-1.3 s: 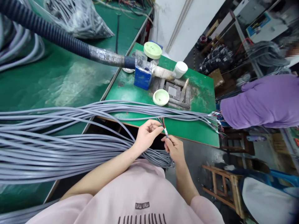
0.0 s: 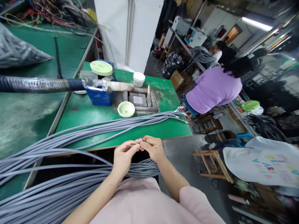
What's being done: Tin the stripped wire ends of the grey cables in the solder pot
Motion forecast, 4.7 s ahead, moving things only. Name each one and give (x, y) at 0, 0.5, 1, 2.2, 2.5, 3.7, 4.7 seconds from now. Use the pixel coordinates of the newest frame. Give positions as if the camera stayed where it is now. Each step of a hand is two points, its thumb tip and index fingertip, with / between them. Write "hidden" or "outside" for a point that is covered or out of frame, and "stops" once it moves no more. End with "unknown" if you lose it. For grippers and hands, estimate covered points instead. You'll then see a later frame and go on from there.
grey cable with stripped wire ends: (147, 145) (146, 145) (154, 143) (160, 135) (161, 134) (162, 133) (139, 142)
left hand: (139, 145)/(139, 145) (137, 145)/(137, 148) (133, 141)/(135, 140) (137, 145)/(139, 144) (137, 145)/(139, 144) (137, 145)/(139, 144) (128, 138)/(128, 137)
right hand: (141, 143)/(136, 146) (140, 143)/(137, 143) (136, 115)/(139, 122) (142, 97)/(144, 100) (144, 97)/(145, 99) (144, 98)/(145, 100) (134, 141)/(131, 137)

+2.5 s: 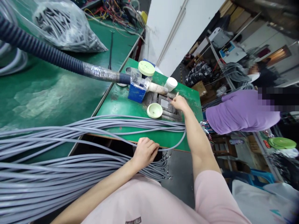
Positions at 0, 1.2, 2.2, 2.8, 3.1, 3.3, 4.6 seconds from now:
grey cable with stripped wire ends: (178, 143) (180, 143) (164, 148) (163, 159) (165, 167) (162, 167) (158, 165)
left hand: (157, 147)/(159, 147) (157, 147)/(159, 147) (156, 140)/(156, 140) (164, 148)/(166, 150) (168, 157)/(167, 162) (166, 156)/(166, 159) (154, 142)/(157, 142)
right hand: (172, 103)/(172, 104) (172, 103)/(172, 106) (161, 145)/(157, 140) (164, 152)/(160, 143) (163, 146)/(161, 148) (165, 138)/(162, 142) (161, 156)/(154, 153)

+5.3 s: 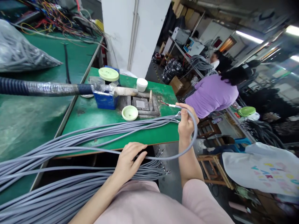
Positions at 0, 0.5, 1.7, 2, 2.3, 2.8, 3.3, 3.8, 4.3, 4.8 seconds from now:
grey cable with stripped wire ends: (180, 155) (164, 147) (154, 143) (153, 145) (157, 139) (153, 133) (152, 133) (164, 148) (148, 169) (144, 166)
left hand: (145, 154)/(148, 147) (141, 148)/(142, 143) unknown
right hand: (183, 110)/(177, 105) (148, 107)/(144, 107) (130, 105)/(128, 107) (130, 105)/(128, 106) (145, 95)/(143, 96) (147, 91)/(145, 93) (146, 93)/(144, 96) (151, 133)/(146, 127) (147, 164)/(141, 163) (146, 167)/(138, 167)

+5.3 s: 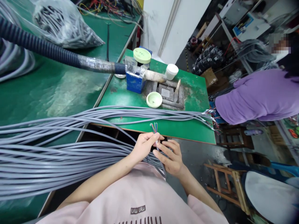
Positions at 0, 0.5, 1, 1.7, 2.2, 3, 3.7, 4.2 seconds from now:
grey cable with stripped wire ends: (160, 154) (165, 164) (178, 165) hidden hidden hidden hidden hidden
grey cable with stripped wire ends: hidden hidden (150, 119) (182, 138) (161, 145) (159, 139) (155, 137) (156, 139)
left hand: (161, 134)/(163, 139) (167, 137)/(169, 144) (161, 120)/(162, 116) (166, 141)/(168, 137) (160, 132)/(158, 138) (154, 126)/(151, 127) (151, 124)/(150, 123) (152, 124)/(149, 125)
right hand: (161, 156)/(154, 153) (167, 157)/(159, 154) (175, 163)/(171, 159) (181, 145)/(175, 141) (161, 155)/(157, 158) (156, 140)/(150, 146) (154, 137)/(147, 141) (153, 138)/(149, 142)

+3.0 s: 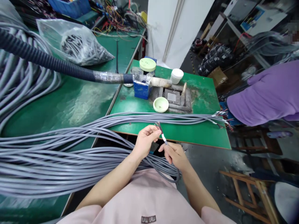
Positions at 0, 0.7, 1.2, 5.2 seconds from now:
left hand: (162, 131)/(159, 132) (159, 129)/(157, 128) (159, 129)/(157, 130) (150, 135)/(153, 128)

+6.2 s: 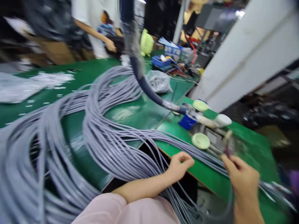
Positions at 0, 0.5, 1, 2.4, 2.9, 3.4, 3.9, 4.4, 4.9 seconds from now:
grey cable with stripped wire ends: (231, 196) (227, 189) (225, 193) (228, 189) (230, 186) (224, 192) (213, 203) (219, 190) (220, 193)
left hand: (196, 161)/(192, 164) (196, 164)/(194, 166) (196, 165)/(194, 166) (195, 165)/(193, 167) (195, 165)/(193, 167) (195, 167)/(195, 168) (205, 176)/(198, 171) (218, 183)/(210, 178) (223, 197)/(223, 183)
right hand: (223, 155)/(225, 162) (209, 143)/(208, 146) (204, 143)/(204, 145) (220, 140)/(219, 141) (221, 140)/(220, 142) unknown

